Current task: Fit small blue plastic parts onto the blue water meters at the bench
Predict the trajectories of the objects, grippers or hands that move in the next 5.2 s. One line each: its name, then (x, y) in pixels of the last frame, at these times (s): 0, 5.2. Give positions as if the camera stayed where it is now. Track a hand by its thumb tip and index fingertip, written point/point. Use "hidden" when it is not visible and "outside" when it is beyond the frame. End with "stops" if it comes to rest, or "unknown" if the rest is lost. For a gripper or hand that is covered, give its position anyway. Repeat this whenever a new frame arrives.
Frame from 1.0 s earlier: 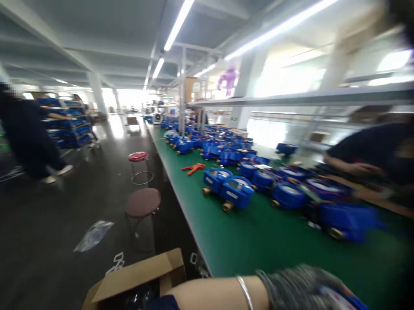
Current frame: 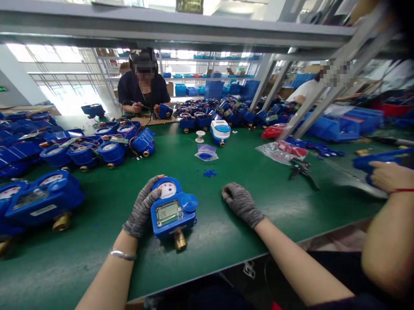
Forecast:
blue water meter: (171, 209) (113, 205)
right hand: (225, 193)/(224, 194) (119, 208)/(125, 198)

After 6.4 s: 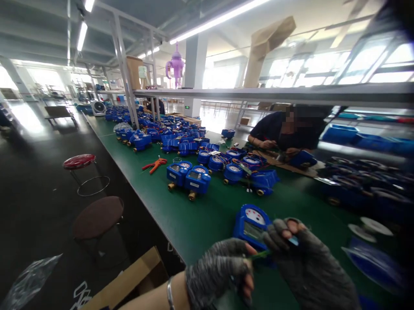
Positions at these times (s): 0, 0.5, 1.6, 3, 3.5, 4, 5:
blue water meter: (253, 227) (253, 227) (261, 230) (259, 233) stops
bunch of green wire seals: (252, 258) (216, 288) hidden (204, 244) stops
clear seal with green wire: (294, 240) hidden (286, 238) (273, 232) hidden hidden hidden
clear seal with green wire: hidden hidden hidden (290, 294) (280, 272) (274, 265) (273, 263)
left hand: (248, 271)/(256, 259) (225, 262)/(236, 261) (258, 243)/(247, 229) (210, 228)/(210, 229) stops
right hand: (283, 225)/(279, 228) (269, 292)/(262, 293) (323, 251)/(321, 261) (278, 261)/(290, 285) (257, 239)/(270, 255) (252, 234)/(262, 249) (249, 233)/(257, 245)

